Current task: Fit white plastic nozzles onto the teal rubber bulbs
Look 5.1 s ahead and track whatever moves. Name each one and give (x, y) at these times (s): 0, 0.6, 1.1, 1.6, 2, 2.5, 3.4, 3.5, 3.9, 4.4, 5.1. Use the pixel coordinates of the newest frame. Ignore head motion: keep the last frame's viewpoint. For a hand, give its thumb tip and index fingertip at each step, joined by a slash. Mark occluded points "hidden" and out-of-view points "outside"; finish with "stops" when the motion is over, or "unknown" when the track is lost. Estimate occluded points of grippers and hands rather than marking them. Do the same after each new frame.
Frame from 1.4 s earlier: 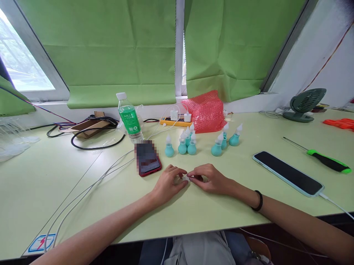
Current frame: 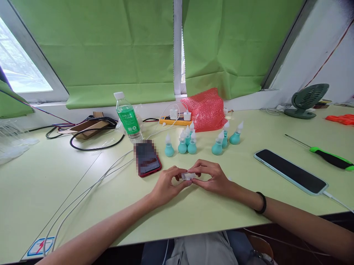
teal rubber bulb: (234, 139) (234, 139) (234, 139) (234, 139) (230, 138) (249, 125) (198, 177) (199, 177) (201, 181) (173, 176) (177, 181)
clear plastic nozzle base: (188, 176) (188, 177) (188, 177) (184, 174) (184, 174) (182, 172) (186, 175) (186, 176) (189, 183) (174, 163) (187, 175)
white nozzle tip: hidden (229, 181) (229, 181) (229, 181) (229, 181) (229, 181) hidden hidden hidden (228, 182) (197, 175)
left hand: (192, 182)/(191, 175) (193, 187)/(191, 173) (191, 182)/(192, 175) (187, 177)/(187, 168) (188, 177)/(190, 169) (186, 174)/(187, 167) (190, 177)/(191, 179) (191, 179)/(191, 179) (194, 188)/(195, 183) (179, 163)/(182, 165) (190, 180)/(191, 170)
right hand: (192, 179)/(187, 173) (192, 180)/(186, 173) (192, 179)/(186, 173) (204, 168)/(200, 156) (225, 143)/(224, 135) (239, 133)/(250, 128) (196, 176)/(194, 176) (195, 178)/(194, 178) (194, 191)/(196, 190) (230, 185)/(222, 172) (196, 183)/(195, 176)

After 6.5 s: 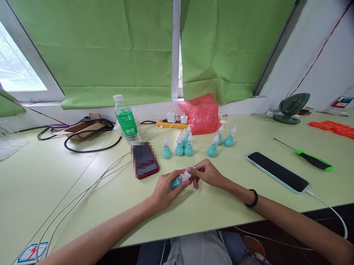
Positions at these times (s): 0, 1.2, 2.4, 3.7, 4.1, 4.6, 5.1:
teal rubber bulb: (175, 183) (199, 142) stops
clear plastic nozzle base: (183, 178) (200, 134) stops
white nozzle tip: (188, 174) (200, 130) stops
teal rubber bulb: (189, 151) (189, 151) (190, 155) (197, 173) (194, 174) (193, 177) (192, 177)
clear plastic nozzle base: (190, 143) (190, 143) (192, 154) (188, 168) (187, 169) (184, 173) (183, 172)
white nozzle tip: (190, 138) (190, 138) (195, 154) (175, 165) (180, 173) stops
left hand: (189, 182)/(188, 173) (179, 177)/(185, 172) (181, 177)/(184, 171) (176, 165)/(176, 167) (173, 176)/(182, 168) (182, 176)/(184, 171) (179, 176)/(182, 174)
right hand: (188, 171)/(188, 182) (199, 127)/(208, 131) (192, 158)/(191, 153) (185, 173)/(182, 169) (188, 175)/(184, 166) (184, 178)/(178, 169) (185, 178)/(178, 170)

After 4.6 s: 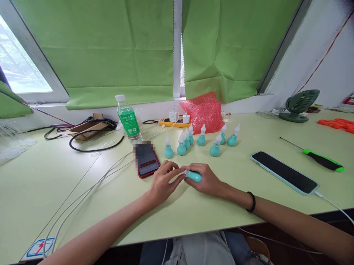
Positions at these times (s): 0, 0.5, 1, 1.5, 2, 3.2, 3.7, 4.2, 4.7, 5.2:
teal rubber bulb: (195, 177) (194, 176) (194, 179) (198, 177) (198, 185) (197, 189) (196, 188) (198, 182) (196, 158) (197, 157)
clear plastic nozzle base: (186, 172) (184, 172) (185, 174) (186, 174) (186, 181) (182, 190) (184, 186) (184, 187) (187, 178) (189, 174)
left hand: (184, 176)/(186, 170) (181, 175)/(184, 173) (185, 175)/(187, 173) (185, 179)/(191, 169) (186, 178)/(179, 191) (184, 174)/(179, 194) (187, 176)/(181, 194) (186, 173)/(178, 194) (190, 182)/(190, 174) (188, 178)/(192, 176)
right hand: (186, 178)/(180, 168) (187, 178)/(180, 169) (188, 179)/(182, 170) (188, 180)/(186, 168) (186, 190)/(195, 193) (188, 199)/(192, 196) (186, 193)/(188, 196) (190, 192)/(192, 189) (194, 155)/(192, 151) (190, 182)/(185, 168)

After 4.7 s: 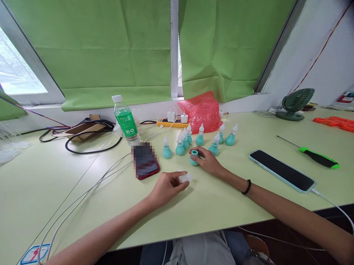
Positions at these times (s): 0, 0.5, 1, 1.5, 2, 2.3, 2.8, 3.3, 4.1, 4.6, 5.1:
clear plastic nozzle base: (185, 178) (187, 174) (187, 173) (188, 172) (189, 175) (191, 180) (190, 179) (189, 175) (188, 171) (188, 173) (189, 178)
left hand: (189, 182)/(188, 174) (186, 179)/(190, 176) (182, 177)/(187, 175) (183, 177)/(183, 176) (186, 181)/(190, 179) (190, 185)/(192, 186) (189, 183)/(188, 187) (187, 179)/(186, 183) (184, 176)/(185, 179) (186, 178)/(185, 181) (184, 181)/(183, 184)
right hand: (192, 155)/(191, 152) (189, 182)/(183, 169) (188, 178)/(187, 172) (190, 176)/(186, 169) (190, 174)/(185, 173) (189, 176)/(184, 178) (188, 177)/(181, 177) (188, 175)/(184, 171) (187, 175)/(185, 169) (189, 171)/(182, 169) (190, 172)/(179, 174)

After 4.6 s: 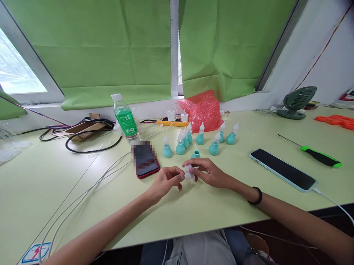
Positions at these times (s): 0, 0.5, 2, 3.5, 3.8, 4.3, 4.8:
clear plastic nozzle base: (189, 172) (189, 177) (206, 155) stops
teal rubber bulb: (214, 149) (214, 149) (215, 147) (198, 182) (197, 184) (200, 179) (197, 180)
clear plastic nozzle base: (217, 141) (217, 141) hidden (188, 180) (187, 182) (190, 170) (188, 168)
white nozzle tip: (218, 135) (218, 135) hidden (181, 180) (179, 178) (175, 166) (176, 166)
left hand: (186, 177)/(186, 180) (185, 180)/(184, 183) (173, 173)/(179, 166) (186, 187)/(180, 183) (180, 173)/(175, 189) (173, 167)/(177, 160) (178, 171)/(181, 166)
right hand: (190, 170)/(182, 168) (190, 171)/(180, 173) (207, 145)/(206, 143) (188, 186)/(190, 183) (185, 191)/(192, 188) (190, 177)/(187, 171) (188, 172)/(182, 168)

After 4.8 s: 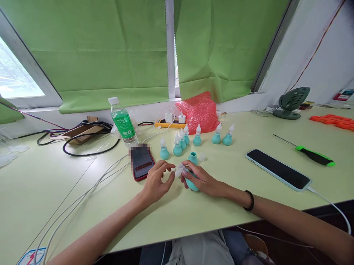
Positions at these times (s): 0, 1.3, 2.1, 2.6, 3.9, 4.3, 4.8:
teal rubber bulb: (192, 182) (190, 184) (198, 177) (194, 175) (199, 165) (205, 144) (199, 149)
clear plastic nozzle base: (184, 170) (183, 171) (186, 164) (183, 168) (173, 177) (174, 177) (182, 172)
left hand: (174, 173)/(177, 168) (181, 174)/(182, 174) (176, 178)/(175, 182) (171, 177)/(174, 179) (180, 177)/(174, 178) (177, 180)/(182, 175) (179, 183)/(188, 177)
right hand: (183, 174)/(178, 170) (183, 175)/(183, 171) (190, 162)/(185, 166) (186, 175)/(186, 170) (195, 162)/(193, 161) (203, 140)/(203, 139) (201, 143)/(200, 142)

